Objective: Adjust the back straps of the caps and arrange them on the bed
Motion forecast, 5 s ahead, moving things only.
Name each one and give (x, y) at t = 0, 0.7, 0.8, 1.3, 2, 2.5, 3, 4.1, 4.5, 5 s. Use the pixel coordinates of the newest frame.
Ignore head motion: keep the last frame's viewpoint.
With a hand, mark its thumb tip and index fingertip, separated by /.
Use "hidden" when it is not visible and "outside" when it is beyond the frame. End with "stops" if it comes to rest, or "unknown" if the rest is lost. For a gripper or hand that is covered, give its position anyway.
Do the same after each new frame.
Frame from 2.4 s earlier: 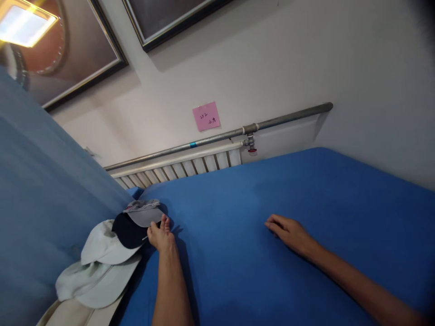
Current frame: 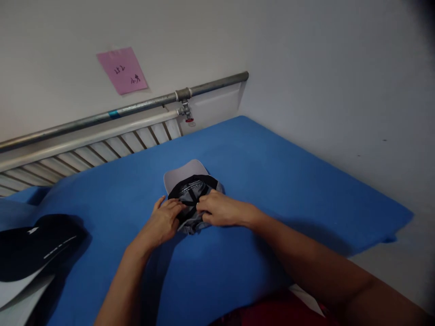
left hand: (176, 218)/(188, 207) (191, 224)/(194, 222) (187, 208)/(187, 206) (182, 203)/(180, 200) (184, 206)/(184, 213) (184, 210)/(182, 204) (182, 208)/(180, 205) (187, 206)/(184, 204) (186, 207)/(184, 206) (186, 210)/(183, 208)
right hand: (203, 214)/(202, 220) (205, 193)/(195, 192) (204, 194)/(195, 194) (198, 202)/(191, 199) (185, 210)/(182, 206) (193, 196)/(196, 194) (191, 204)/(191, 202) (189, 207)/(188, 203) (191, 208)/(189, 202) (190, 210)/(182, 206)

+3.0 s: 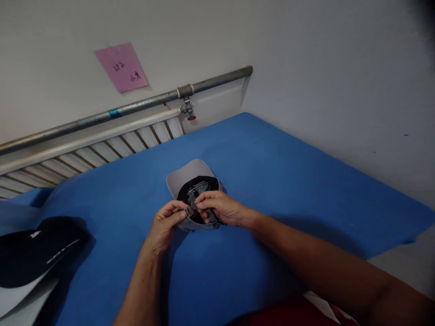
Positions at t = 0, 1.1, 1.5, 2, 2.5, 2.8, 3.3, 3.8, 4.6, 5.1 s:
left hand: (187, 211)/(186, 207) (193, 208)/(190, 206) (192, 210)/(190, 208) (192, 213)/(189, 210) (194, 216)/(194, 211) (195, 219)/(195, 216) (192, 216)/(190, 214) (194, 220)/(192, 213) (198, 223)/(196, 218) (199, 223)/(197, 219)
right hand: (197, 206)/(197, 204) (195, 210)/(194, 205) (197, 211)/(195, 205) (197, 213)/(188, 209) (198, 200)/(197, 198) (197, 202)/(196, 197) (196, 208)/(195, 208) (199, 215)/(197, 215) (203, 221)/(200, 216) (201, 219)/(200, 212)

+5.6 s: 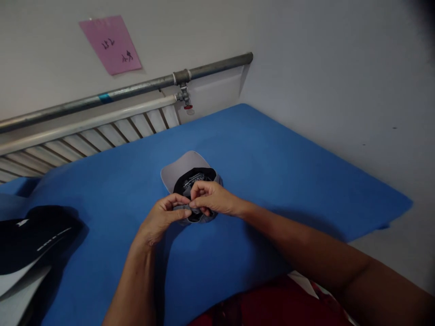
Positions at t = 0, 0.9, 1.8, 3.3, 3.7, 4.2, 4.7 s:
left hand: (192, 211)/(190, 203) (183, 202)/(185, 202) (178, 208)/(173, 212) (189, 216)/(189, 208) (189, 215)/(188, 204) (187, 215)/(191, 210) (187, 212)/(185, 215)
right hand: (190, 204)/(194, 198) (189, 210)/(184, 203) (194, 209)/(188, 205) (196, 205)/(191, 204) (195, 202)/(192, 202) (195, 211)/(192, 209) (189, 206)/(191, 208)

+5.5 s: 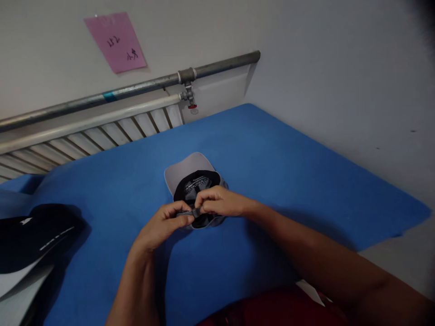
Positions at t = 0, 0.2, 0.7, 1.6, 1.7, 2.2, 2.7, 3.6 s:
left hand: (194, 216)/(190, 220) (195, 217)/(193, 219) (196, 221)/(193, 221) (196, 220)/(192, 228) (197, 222)/(193, 229) (199, 222)/(193, 228) (197, 220)/(193, 226) (189, 213)/(186, 219)
right hand: (203, 210)/(198, 214) (195, 214)/(198, 216) (192, 217)/(203, 221) (193, 215)/(201, 221) (192, 215)/(199, 221) (195, 218)/(202, 222) (201, 220)/(198, 220) (211, 197)/(205, 201)

